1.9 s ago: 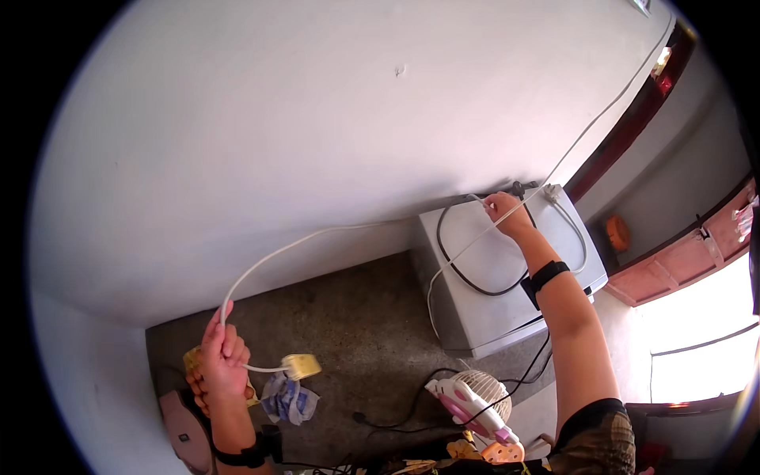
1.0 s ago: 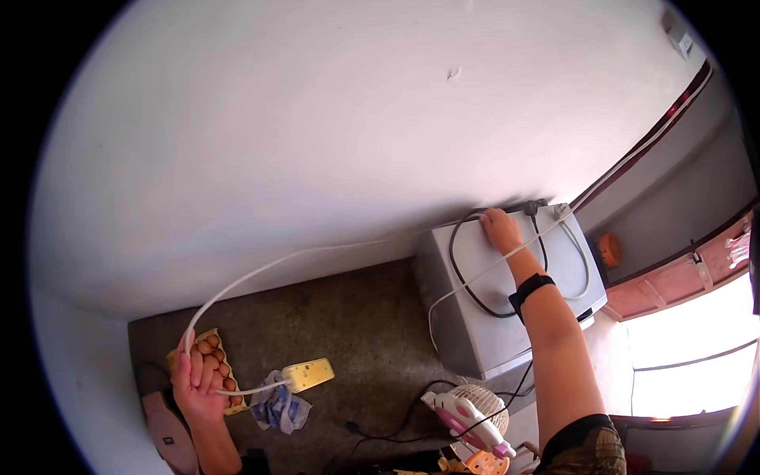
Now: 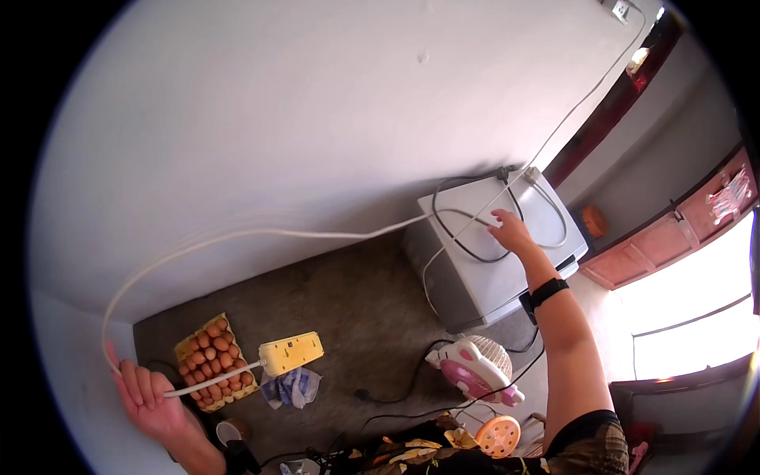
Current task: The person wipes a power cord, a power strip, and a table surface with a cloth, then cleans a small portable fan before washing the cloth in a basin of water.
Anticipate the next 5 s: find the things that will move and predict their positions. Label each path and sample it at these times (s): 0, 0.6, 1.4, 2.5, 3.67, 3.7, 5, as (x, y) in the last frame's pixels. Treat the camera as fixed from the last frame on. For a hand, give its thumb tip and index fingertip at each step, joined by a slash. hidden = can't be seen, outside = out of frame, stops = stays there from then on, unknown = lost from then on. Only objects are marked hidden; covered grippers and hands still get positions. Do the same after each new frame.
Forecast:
cream power strip with white cord: (292, 353) (237, 464) (343, 424) (381, 456) outside outside outside
white and blue cloth: (291, 388) (291, 388) (294, 371) (352, 443) (304, 439) (306, 438) (317, 422)
left hand: (118, 377)/(109, 340) (178, 401)/(175, 368) (301, 390)/(296, 386) (349, 451)/(357, 434) (287, 430)/(305, 430) (290, 431)/(308, 430) (293, 410)/(308, 414)
right hand: (491, 227)/(494, 216) (284, 434)/(269, 407) (351, 416)/(344, 409) (363, 438)/(355, 427) outside/(350, 457) outside/(343, 460) (340, 470)/(329, 466)

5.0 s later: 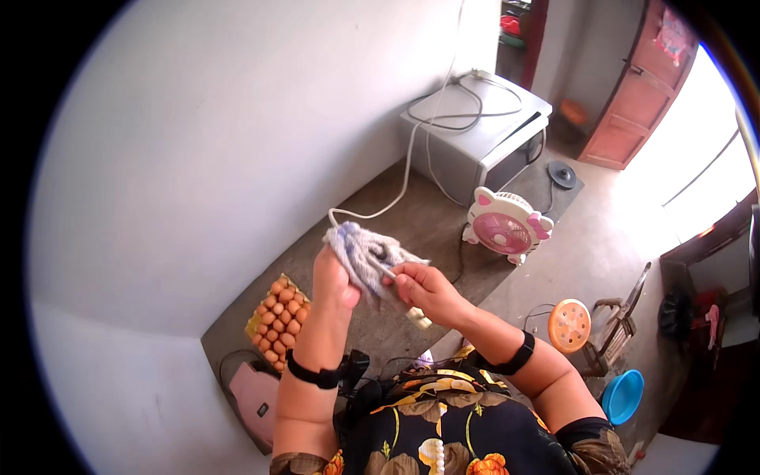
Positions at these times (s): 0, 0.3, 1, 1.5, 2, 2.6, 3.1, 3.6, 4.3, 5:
cream power strip with white cord: (418, 317) (403, 306) (441, 319) (410, 306) (405, 305) (397, 296) (374, 285) (411, 300) (394, 341) (391, 307)
white and blue cloth: (370, 258) (337, 234) (255, 222) (263, 212) (272, 223) (272, 213) (315, 244) (298, 239) (342, 252) (297, 250)
left hand: (345, 229)/(358, 230) (286, 203)/(297, 202) (202, 194)/(211, 189) (218, 174)/(231, 169) (238, 195)/(249, 195) (240, 184)/(253, 185) (265, 202)/(278, 201) (274, 217)/(284, 217) (311, 226)/(319, 224) (272, 227)/(281, 228)
right hand: (396, 278)/(387, 285) (420, 287)/(406, 295) (465, 299)/(458, 305) (324, 238)/(319, 242) (401, 303)/(399, 307) (394, 303)/(393, 297) (389, 295)/(379, 294) (429, 340)/(415, 337) (374, 277)/(367, 290) (474, 284)/(449, 284)

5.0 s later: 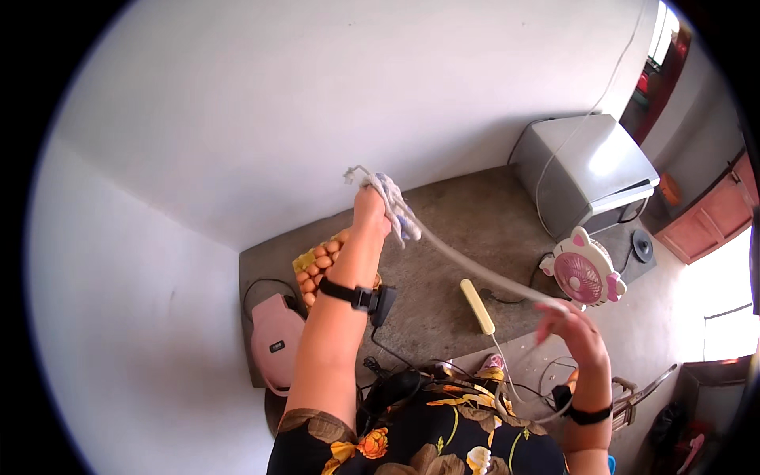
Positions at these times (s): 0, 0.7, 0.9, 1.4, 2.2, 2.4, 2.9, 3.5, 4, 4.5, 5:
cream power strip with white cord: (477, 306) (476, 306) (479, 305) (471, 290) (477, 270) (478, 273) (496, 310) (507, 318) stops
white and blue cloth: (395, 209) (451, 229) (431, 219) (434, 204) (463, 208) (470, 213) (486, 229) (486, 269) stops
left hand: (379, 176)/(388, 181) (440, 192)/(452, 195) (411, 177)/(420, 179) (427, 171)/(436, 173) (470, 187)/(478, 187) (477, 195)/(484, 188) (489, 227)/(499, 224) (496, 251)/(506, 249) (503, 270)/(510, 254) stops
right hand: (569, 320)/(542, 309) (479, 256)/(465, 259) (490, 296)/(479, 302) (473, 320)/(464, 295) (475, 279)/(477, 277) (485, 277)/(485, 270) (497, 261)/(503, 247) (511, 273)/(502, 257) (519, 272)/(510, 250) (511, 278)/(507, 255) (512, 275)/(501, 268)

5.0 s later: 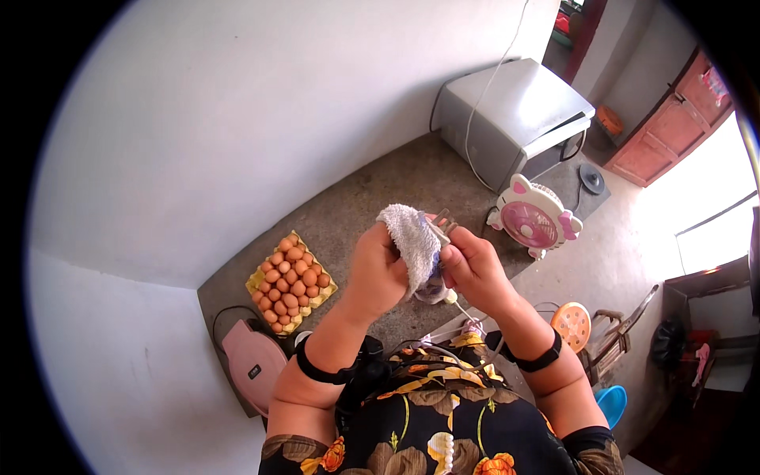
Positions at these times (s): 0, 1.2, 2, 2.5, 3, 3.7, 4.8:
cream power strip with white cord: (448, 294) (446, 291) (438, 328) (447, 291) (444, 285) (438, 266) (439, 269)
white and blue cloth: (414, 246) (420, 245) (399, 249) (402, 248) (394, 223) (377, 249) (390, 249)
left hand: (429, 243)/(435, 227) (428, 239)/(435, 227) (398, 236)/(406, 220) (403, 236)/(410, 226) (430, 240)/(430, 228) (385, 250)/(388, 243) (393, 250)/(394, 244)
right hand: (440, 246)/(429, 241) (434, 218)/(421, 209) (423, 257)/(427, 217) (433, 253)/(432, 225) (418, 233)/(425, 201) (648, 151)/(627, 136) (729, 194)/(723, 190)

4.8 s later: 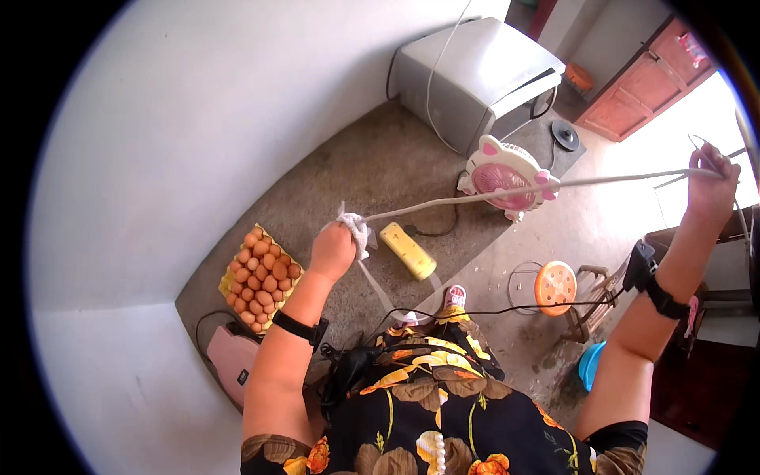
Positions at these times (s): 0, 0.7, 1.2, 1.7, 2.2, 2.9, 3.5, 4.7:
cream power strip with white cord: (407, 251) (372, 267) (399, 223) (370, 241) (363, 244) (416, 286) (395, 257) (336, 242)
white and blue cloth: (355, 232) (386, 237) (374, 228) (366, 247) (360, 248) (373, 256) (355, 261) (302, 382)
left hand: (358, 232)/(359, 226) (369, 235)/(369, 226) (350, 230)/(348, 226) (360, 243)/(364, 233) (355, 242)/(355, 237) (323, 229)/(335, 225) (315, 249)/(324, 245) (314, 406)/(319, 400)
right hand: (720, 156)/(713, 151) (492, 216)/(484, 209) (679, 141)/(672, 155) (698, 157)/(687, 158) (680, 161)/(669, 160) (417, 264)/(410, 266) (439, 239)/(427, 241) (358, 253)/(353, 237)

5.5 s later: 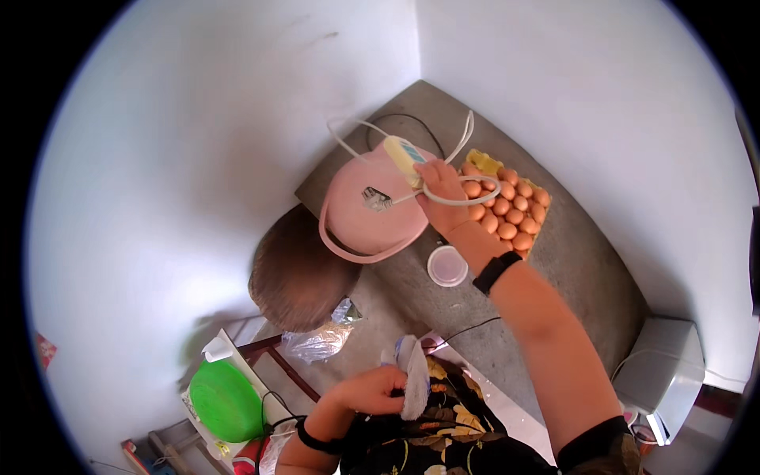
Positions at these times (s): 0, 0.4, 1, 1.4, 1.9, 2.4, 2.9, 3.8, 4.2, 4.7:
cream power strip with white cord: (406, 160) (380, 175) (380, 188) stops
white and blue cloth: (411, 374) (398, 369) (428, 361) (469, 371) (491, 374) (492, 308) (484, 302) (581, 306) (576, 313) (570, 320)
left hand: (411, 402)/(417, 401) (404, 395)/(409, 393) (430, 393)/(432, 391) (458, 395)/(465, 393) (479, 347)/(489, 351) (549, 333)/(552, 317) (468, 318)/(475, 293) (558, 317)/(567, 297) unknown
right hand: (425, 191)/(422, 166) (388, 209)/(382, 199) (405, 258)/(393, 239) (434, 326)/(427, 321) (514, 391)/(502, 386) (494, 342)/(513, 323) (475, 336)/(482, 310) (565, 355)/(588, 339) (567, 402)/(580, 394) (599, 448)/(613, 442)

